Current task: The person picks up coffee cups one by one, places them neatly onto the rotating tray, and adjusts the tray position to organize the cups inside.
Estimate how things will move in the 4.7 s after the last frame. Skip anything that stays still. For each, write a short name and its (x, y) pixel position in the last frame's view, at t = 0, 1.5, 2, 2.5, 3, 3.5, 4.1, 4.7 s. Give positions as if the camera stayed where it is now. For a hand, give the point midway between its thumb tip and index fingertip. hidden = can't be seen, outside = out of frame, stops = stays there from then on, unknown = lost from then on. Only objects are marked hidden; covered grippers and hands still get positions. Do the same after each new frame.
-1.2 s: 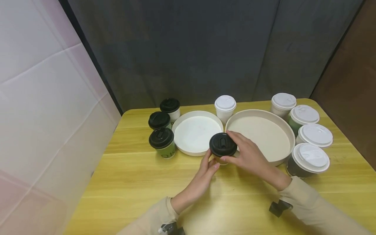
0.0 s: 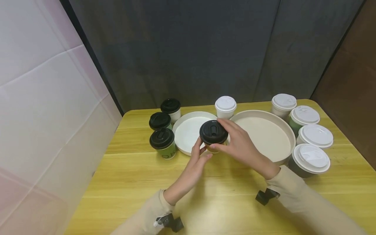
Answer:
brown paper cup with black lid: (214, 137) (206, 135) (205, 136) stops
left hand: (198, 142) (192, 137) (191, 138) (191, 139) (190, 139) (190, 140) (188, 143) (194, 159)
right hand: (206, 132) (198, 131) stops

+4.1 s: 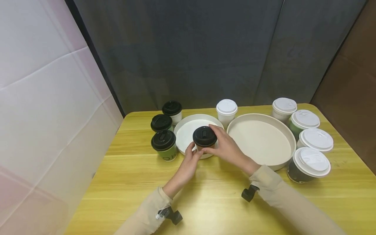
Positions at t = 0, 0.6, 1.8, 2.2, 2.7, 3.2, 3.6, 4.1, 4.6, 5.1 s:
brown paper cup with black lid: (205, 140) (205, 140) (202, 141) (195, 142) (191, 141) (191, 141) (189, 141) (188, 140) stops
left hand: (189, 145) (195, 161) (196, 169) (186, 167) (193, 179) (206, 172) (203, 170) (196, 171) (191, 170) (185, 167)
right hand: (198, 136) (210, 146) (210, 151) (208, 154) (207, 156) (211, 154) (210, 154) (208, 155) stops

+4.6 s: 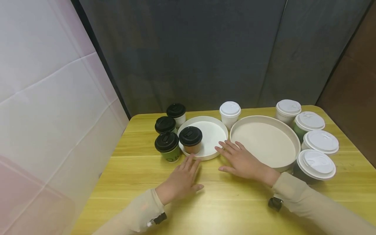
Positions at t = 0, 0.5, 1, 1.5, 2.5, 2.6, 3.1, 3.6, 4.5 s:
brown paper cup with black lid: (191, 140) (190, 139) (191, 139) (190, 138) (187, 134) (187, 134) (186, 131) stops
left hand: (194, 171) (188, 168) (202, 170) stops

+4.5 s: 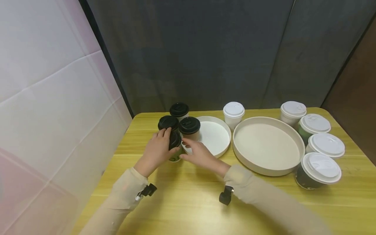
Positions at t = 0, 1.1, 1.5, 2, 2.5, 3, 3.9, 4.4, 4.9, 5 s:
green paper cup with black lid: (173, 145) (176, 144) (178, 144) (183, 142) (194, 137) (201, 137) (205, 139) stops
left hand: (166, 138) (168, 136) (171, 137) (176, 134) (187, 130) (195, 129) (200, 132) stops
right hand: (173, 146) (173, 146) (176, 145) (181, 143) (195, 138) (203, 138) (207, 140) stops

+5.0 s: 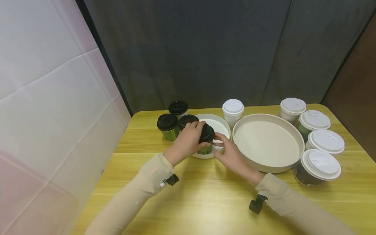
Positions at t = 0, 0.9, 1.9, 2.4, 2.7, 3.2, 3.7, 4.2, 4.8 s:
brown paper cup with black lid: (188, 126) (188, 126) (188, 127) (188, 125) (189, 123) (190, 121) (192, 120) stops
green paper cup with black lid: (204, 138) (202, 137) (202, 139) (199, 139) (196, 139) (192, 138) (190, 136) stops
left hand: (199, 133) (215, 149) (213, 168) (209, 166) (206, 165) (199, 165) (194, 165) (192, 163) (210, 167)
right hand: (205, 141) (217, 135) (217, 147) (216, 148) (215, 147) (213, 148) unknown

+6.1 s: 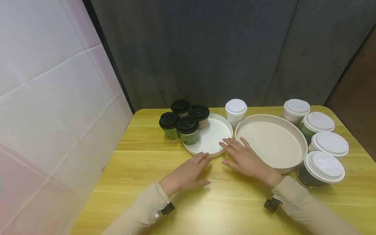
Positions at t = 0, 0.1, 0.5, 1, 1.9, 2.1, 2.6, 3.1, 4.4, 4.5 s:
brown paper cup with black lid: (200, 118) (200, 117) (202, 117) (206, 116) (211, 116) (212, 117) (212, 117) (212, 117) (217, 119) (216, 119)
green paper cup with black lid: (189, 131) (189, 131) (188, 129) (188, 127) (188, 122) (189, 122) (189, 122) (189, 122) (193, 118) (193, 118)

